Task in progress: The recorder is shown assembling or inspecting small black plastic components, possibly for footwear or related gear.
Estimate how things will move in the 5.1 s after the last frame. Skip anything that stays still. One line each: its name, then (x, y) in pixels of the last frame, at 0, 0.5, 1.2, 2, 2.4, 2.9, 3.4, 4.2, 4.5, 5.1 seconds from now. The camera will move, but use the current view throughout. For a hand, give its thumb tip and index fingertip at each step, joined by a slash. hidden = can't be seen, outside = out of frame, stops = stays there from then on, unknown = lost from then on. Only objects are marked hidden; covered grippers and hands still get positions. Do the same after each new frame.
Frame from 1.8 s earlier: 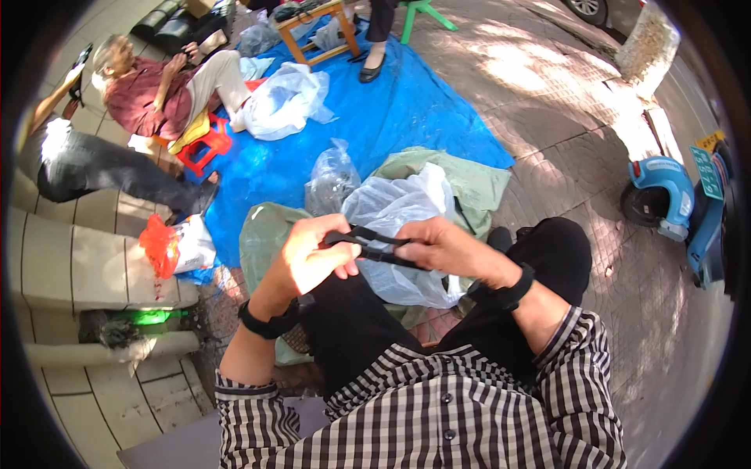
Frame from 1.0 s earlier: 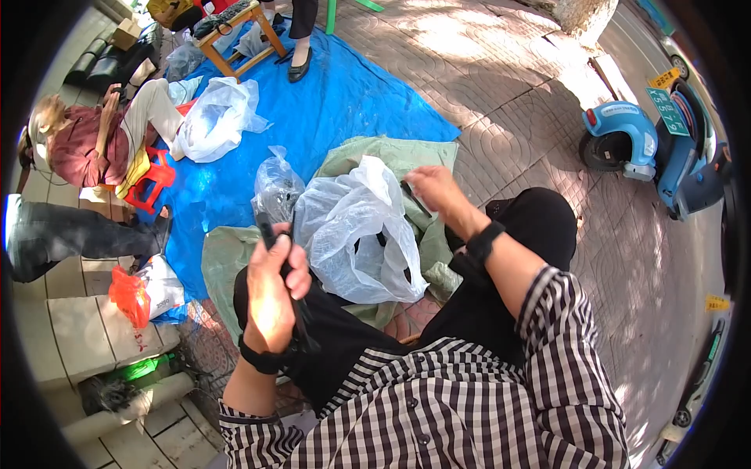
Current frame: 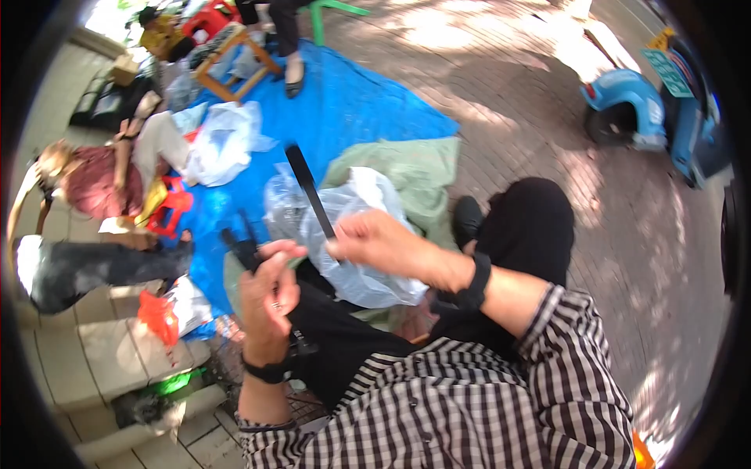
bundle of black straps: (258, 276) (274, 273) (276, 282) (296, 274) (304, 273) (316, 274) (296, 263) (296, 278) (292, 279) (299, 283)
single black strap: (312, 195) (284, 266) (273, 281) (287, 274) (298, 272) (309, 277) (289, 276) (299, 288) (295, 289) (304, 296)
small metal buckle: hidden hidden (356, 249) (341, 271) (339, 269) (337, 267) (334, 265) (338, 242) (336, 244) (341, 265)
left hand: (279, 259)/(290, 252) (294, 258)/(306, 243) (295, 277)/(303, 277) (319, 272)/(329, 268) (329, 277)/(336, 274) (343, 277)/(346, 275) (321, 266)/(330, 263) (319, 282)/(330, 279) (317, 283)/(331, 283) (324, 288)/(339, 287)
right hand: (329, 246)/(354, 255) (327, 305)/(345, 316) (355, 247)/(340, 245) (339, 258)/(332, 264) (334, 292)/(333, 266) (342, 294)/(337, 268) (339, 277)/(331, 257) (344, 240)/(334, 236) (345, 239)/(331, 237) (348, 259)/(336, 254)

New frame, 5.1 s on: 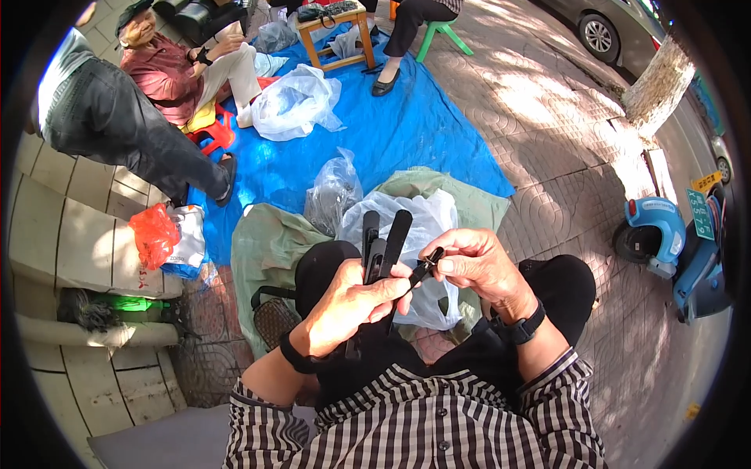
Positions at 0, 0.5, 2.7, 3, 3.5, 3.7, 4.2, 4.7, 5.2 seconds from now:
bundle of black straps: (377, 265) (376, 273) (351, 280) (353, 278) (382, 267) (383, 276) (342, 269) (362, 265) (351, 260)
single black strap: (414, 278) (417, 291) (417, 296) (422, 298) (430, 300) (429, 304) (407, 291) (405, 295) (400, 285)
small metal buckle: (428, 265) (421, 291) (419, 294) (421, 298) (422, 297) (421, 302) (395, 291) stops
left hand: (405, 279)/(412, 284) (404, 295)/(410, 298) (377, 276)/(377, 304) (381, 283)/(383, 305) (412, 285)/(401, 303) (411, 299)/(407, 306) (375, 291)/(378, 307) (391, 288)/(376, 312) (378, 279)/(373, 312)
right hand: (440, 262)/(426, 253) (428, 294)/(416, 279) (409, 303)/(415, 285) (413, 309)/(422, 283) (418, 308)/(419, 290) (417, 315)/(423, 298) (400, 312)/(398, 286) (402, 305)/(392, 283) (392, 302)/(390, 277)

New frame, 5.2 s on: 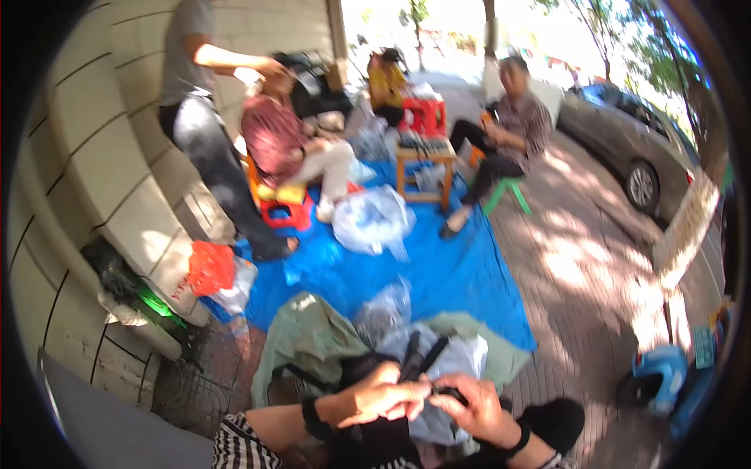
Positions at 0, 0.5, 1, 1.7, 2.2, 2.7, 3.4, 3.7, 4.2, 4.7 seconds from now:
bundle of black straps: (415, 366) (412, 366) (423, 372) (420, 373) (417, 374) (418, 401) (410, 411) (407, 414) (397, 429) (403, 409)
single black strap: (444, 392) (450, 391) (466, 401) (463, 404) (460, 406) (451, 426) (451, 432) (448, 438) (442, 446) (439, 442)
small metal buckle: (443, 392) (443, 391) (456, 400) (452, 402) (453, 407) (441, 424) (443, 433) (440, 438) (434, 444) (430, 442)
left hand: (431, 383)/(417, 406) (431, 385)/(428, 397) (448, 393)/(440, 401) (440, 399)/(443, 402) (438, 402)/(440, 409) (438, 420)/(430, 422) (425, 439)/(424, 435) (420, 440)/(420, 437) (409, 450)/(409, 446) (419, 439)/(411, 443)
right hand: (432, 402)/(437, 385) (437, 401)/(441, 382) (447, 404)/(459, 386) (446, 411)/(458, 390) (446, 415)/(453, 394) (428, 432)/(444, 414) (430, 441)/(447, 420) (421, 447)/(439, 428) (422, 453)/(438, 435) (421, 449)/(431, 432)

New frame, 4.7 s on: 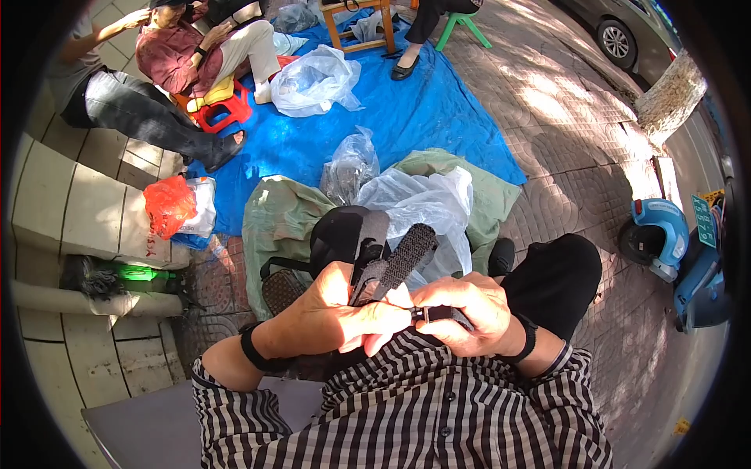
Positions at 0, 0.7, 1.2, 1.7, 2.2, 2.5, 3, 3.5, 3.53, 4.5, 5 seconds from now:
bundle of black straps: (375, 276) (375, 283) (383, 308) (380, 308) (374, 303) (378, 300) (391, 275) (377, 237) (373, 233) (389, 232) (391, 227)
single black strap: (435, 313) (438, 315) (441, 324) (436, 329) (423, 322) (421, 314) (415, 289) (416, 254) (414, 249) (426, 236) (425, 240)
small metal buckle: (425, 314) (426, 316) (430, 325) (426, 330) (410, 321) (408, 311) (407, 298) (404, 255) (401, 250) hidden hidden
left hand: (407, 314)/(397, 322) (405, 319)/(400, 329) (409, 331)/(406, 328) (397, 347)/(398, 333) (395, 324)/(389, 325) (390, 305)/(383, 310) (403, 300)/(398, 309) (402, 261)/(398, 274) (397, 254)/(395, 267) (419, 255)/(412, 251) (420, 257)/(417, 274)
right hand: (417, 325)/(423, 300) (418, 327)/(423, 298) (417, 337)/(430, 311) (417, 340)/(426, 318) (438, 307)/(419, 310) (418, 312)/(413, 300) (412, 298)/(411, 294) (416, 259)/(422, 246) (421, 255)/(426, 241) (427, 239)/(424, 251) (426, 243)/(424, 257)

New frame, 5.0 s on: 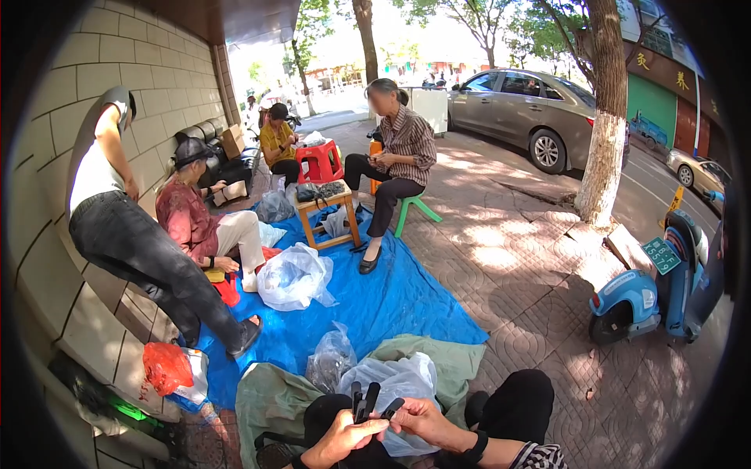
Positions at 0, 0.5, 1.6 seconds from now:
bundle of black straps: (361, 407) (358, 425) (373, 408)
left hand: (387, 423)/(387, 435) (386, 428)/(390, 432) (395, 412)/(398, 417)
right hand: (392, 414)/(393, 423) (391, 417)/(388, 420) (410, 390)/(406, 389)

